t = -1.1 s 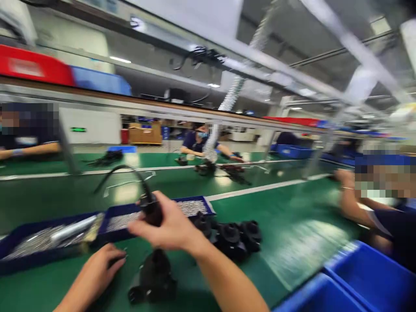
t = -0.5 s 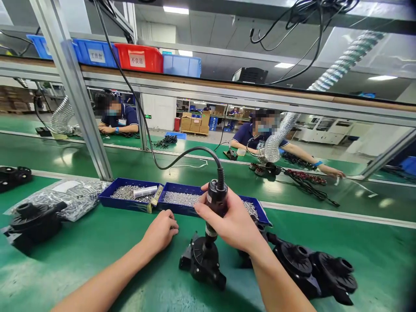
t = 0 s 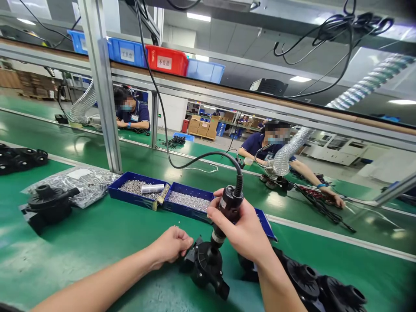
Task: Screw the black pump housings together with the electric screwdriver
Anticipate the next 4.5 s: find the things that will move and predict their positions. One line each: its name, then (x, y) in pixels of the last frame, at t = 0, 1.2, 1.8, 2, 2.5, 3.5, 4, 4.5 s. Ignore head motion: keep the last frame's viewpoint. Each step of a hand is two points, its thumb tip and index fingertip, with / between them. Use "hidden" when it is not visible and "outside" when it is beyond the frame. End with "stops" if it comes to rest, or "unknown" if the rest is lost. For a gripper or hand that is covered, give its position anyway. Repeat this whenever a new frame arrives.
black corded electric screwdriver: (225, 218) (224, 224) (235, 224) (234, 221) (236, 224) (225, 219) stops
black pump housing: (206, 267) (208, 272) (213, 277) (210, 276) (211, 267) (215, 269) (217, 272) (218, 275)
left hand: (200, 239)/(186, 251) (200, 253)/(190, 254) (209, 274)/(192, 262) (210, 274)/(193, 259) (205, 271)/(198, 254) (204, 270)/(201, 257) (209, 271)/(202, 261) (214, 270)/(204, 262)
right hand: (209, 208)/(215, 198) (207, 211)/(212, 202) (220, 221)/(222, 216) (218, 215)/(219, 212) (226, 206)/(231, 204) (214, 206)/(221, 202) (214, 206)/(217, 201) (209, 210)/(217, 207)

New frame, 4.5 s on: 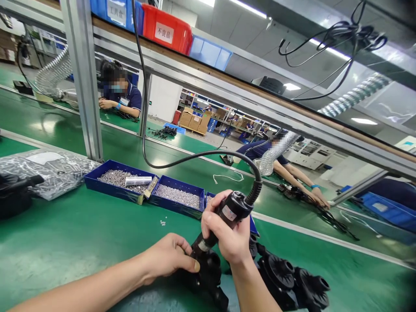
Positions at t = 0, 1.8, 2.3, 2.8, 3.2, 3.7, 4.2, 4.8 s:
black corded electric screwdriver: (222, 222) hidden hidden (236, 220) (235, 223) (240, 230) (236, 223) (232, 225)

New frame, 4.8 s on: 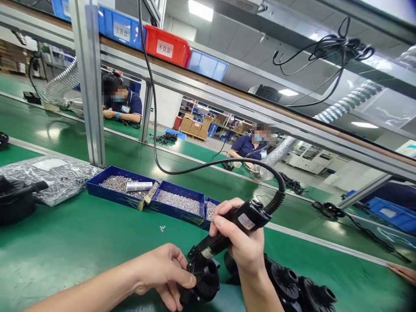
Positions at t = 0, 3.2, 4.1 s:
black corded electric screwdriver: (231, 230) (231, 223) (229, 222)
black pump housing: (202, 280) (212, 276) (212, 276)
right hand: (217, 218)/(222, 216) (207, 210)/(217, 207) (210, 210)/(219, 204)

